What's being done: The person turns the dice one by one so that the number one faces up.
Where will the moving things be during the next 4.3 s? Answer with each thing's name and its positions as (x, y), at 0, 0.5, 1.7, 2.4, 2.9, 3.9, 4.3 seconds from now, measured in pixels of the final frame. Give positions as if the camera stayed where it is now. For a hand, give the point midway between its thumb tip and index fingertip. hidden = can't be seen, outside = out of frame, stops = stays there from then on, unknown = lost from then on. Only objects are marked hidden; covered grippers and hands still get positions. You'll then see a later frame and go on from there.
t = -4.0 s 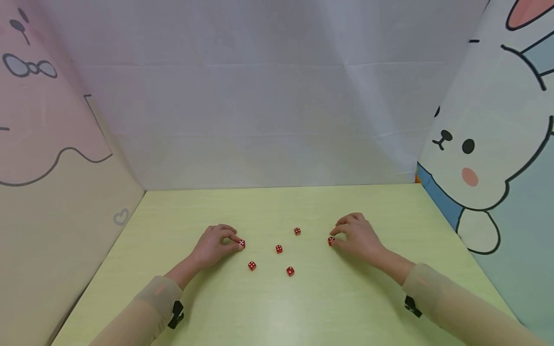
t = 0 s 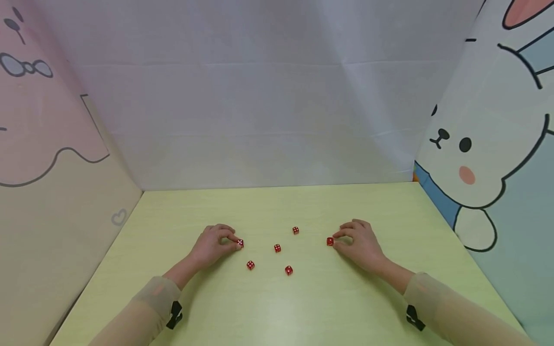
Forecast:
red die with white pips: (330, 241) (330, 241) (335, 223) (327, 218) stops
right hand: (333, 242) (332, 242) (336, 224) (328, 219) (328, 220) (331, 221) (321, 224)

